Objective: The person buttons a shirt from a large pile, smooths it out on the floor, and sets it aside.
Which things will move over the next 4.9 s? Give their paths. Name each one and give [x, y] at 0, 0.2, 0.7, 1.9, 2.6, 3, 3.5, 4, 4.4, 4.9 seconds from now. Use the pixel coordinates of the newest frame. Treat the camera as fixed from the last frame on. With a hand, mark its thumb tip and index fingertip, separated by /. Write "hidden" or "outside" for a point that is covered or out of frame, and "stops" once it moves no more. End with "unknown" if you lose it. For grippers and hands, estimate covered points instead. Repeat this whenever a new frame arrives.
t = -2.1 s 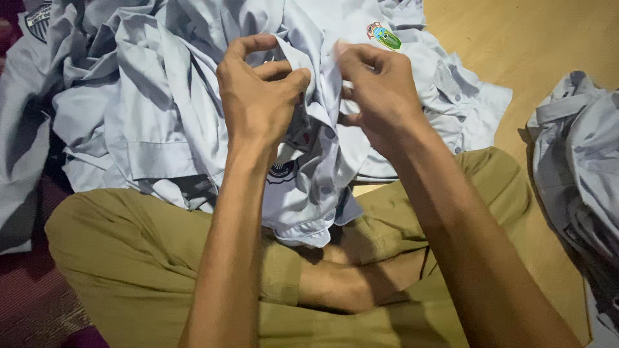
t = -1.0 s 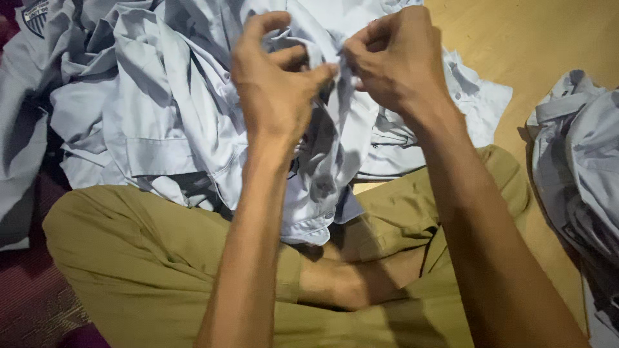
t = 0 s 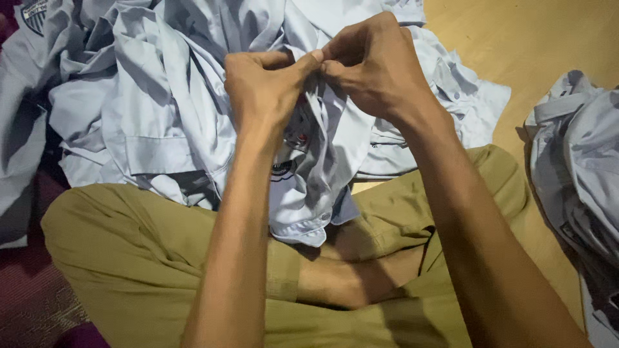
pale blue button-up shirt: [309, 126] [308, 125] [306, 128] [297, 108] [312, 117] [306, 115] [309, 119] [308, 122] [309, 122] [314, 122]
left hand: [320, 51]/[285, 85] [316, 46]/[305, 70] [312, 97]/[302, 116] [301, 80]/[296, 89] [317, 48]/[307, 47] [292, 75]/[302, 93] [308, 107]/[313, 111] [311, 88]/[304, 86] [308, 86]/[300, 80] [320, 85]/[318, 85]
right hand: [324, 64]/[322, 71] [330, 69]/[324, 78] [327, 107]/[329, 111] [325, 76]/[324, 81] [335, 85]/[335, 86] [347, 75]/[349, 76] [344, 70]/[347, 70] [320, 73]/[326, 71] [321, 78]/[320, 75] [327, 82]/[328, 83]

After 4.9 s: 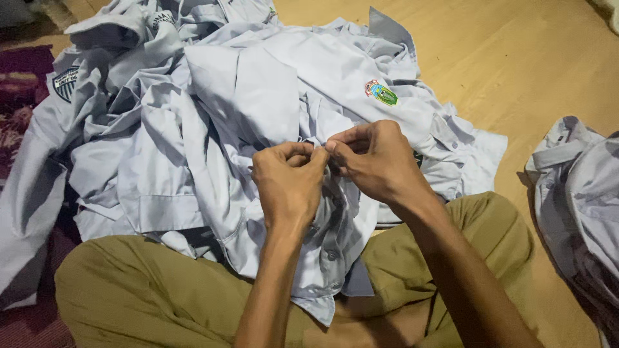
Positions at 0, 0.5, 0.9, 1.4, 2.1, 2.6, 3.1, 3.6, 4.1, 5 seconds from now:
right hand: [329, 150]/[330, 149] [328, 145]/[333, 142] [326, 147]/[331, 143] [325, 150]/[327, 146] [323, 163]/[330, 153] [332, 160]/[330, 153] [329, 161]/[328, 155] [330, 158]/[329, 154] stops

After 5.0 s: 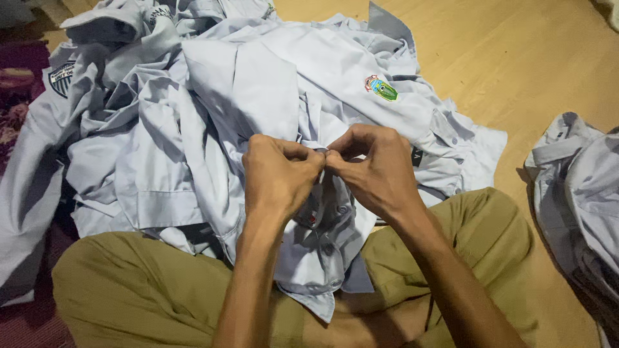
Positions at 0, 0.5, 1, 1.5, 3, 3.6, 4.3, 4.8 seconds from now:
pale blue button-up shirt: [317, 184] [317, 184] [313, 185] [313, 185] [291, 183] [270, 198] [258, 191] [282, 188]
left hand: [314, 157]/[320, 158] [314, 161]/[322, 166] [314, 160]/[319, 159] [316, 164]/[320, 163] [254, 120]/[261, 123] [219, 165]/[200, 148] [201, 162]/[194, 137] [220, 131]/[227, 128]
right hand: [325, 149]/[329, 149] [325, 151]/[326, 156] [324, 149]/[323, 155] [324, 158]/[325, 160] [319, 130]/[308, 116] [278, 134]/[270, 132] [252, 131]/[277, 77] [272, 166]/[279, 142]

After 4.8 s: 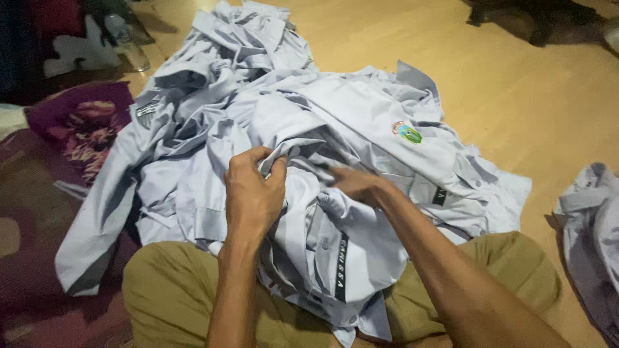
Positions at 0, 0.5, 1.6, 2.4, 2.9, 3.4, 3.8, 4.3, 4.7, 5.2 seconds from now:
pale blue button-up shirt: [319, 213] [336, 198] [331, 199] [337, 204] [342, 202] stops
left hand: [279, 162]/[283, 159] [298, 157]/[292, 158] [346, 214]/[322, 192] [332, 170]/[329, 179] [324, 156]/[319, 156] [346, 174]/[319, 169] [325, 180]/[319, 179] [331, 184]/[325, 177] [337, 187]/[338, 164] [339, 181]/[340, 171]
right hand: [310, 194]/[316, 173] [411, 119]/[409, 94] [345, 112]/[342, 109] [357, 181]/[363, 189] [379, 155]/[384, 157] [355, 175]/[365, 170] [379, 179]/[383, 175] [381, 183]/[382, 176] [368, 183]/[370, 173] [357, 174]/[360, 175]

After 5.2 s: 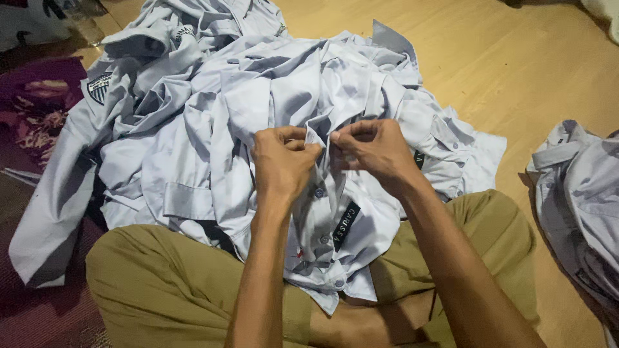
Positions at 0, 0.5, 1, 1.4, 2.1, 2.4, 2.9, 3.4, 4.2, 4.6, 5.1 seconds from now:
left hand: [311, 147]/[313, 137] [324, 142]/[319, 134] [324, 144]/[316, 135] [318, 140]/[312, 141] [315, 126]/[317, 129] [315, 152]/[310, 152] [321, 154]/[321, 151] [320, 149]/[318, 152] [323, 146]/[322, 149] [319, 148]/[327, 149] [318, 148]/[320, 143]
right hand: [330, 139]/[334, 140] [335, 135]/[339, 128] [332, 139]/[331, 133] [337, 142]/[341, 137] [338, 144]/[340, 143] [330, 148]/[335, 141] [326, 152]/[328, 143] [325, 154]/[328, 144] [327, 149]/[330, 142] [326, 146]/[326, 138] [320, 147]/[322, 139]

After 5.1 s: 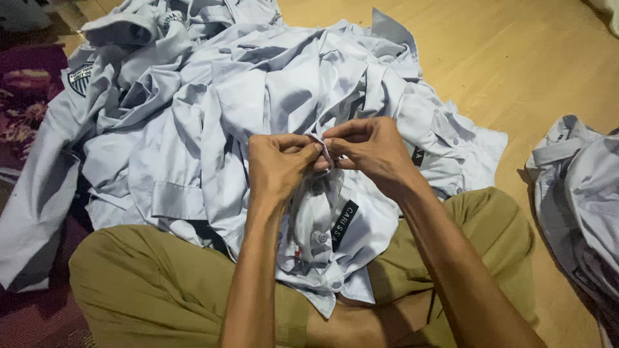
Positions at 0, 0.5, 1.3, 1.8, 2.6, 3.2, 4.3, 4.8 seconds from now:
right hand: [318, 146]/[320, 137] [321, 158]/[326, 145] [322, 150]/[321, 142] [321, 149]/[321, 142] [324, 147]/[322, 146] [324, 145]/[326, 142] [327, 134]/[328, 141] [309, 153]/[321, 146]

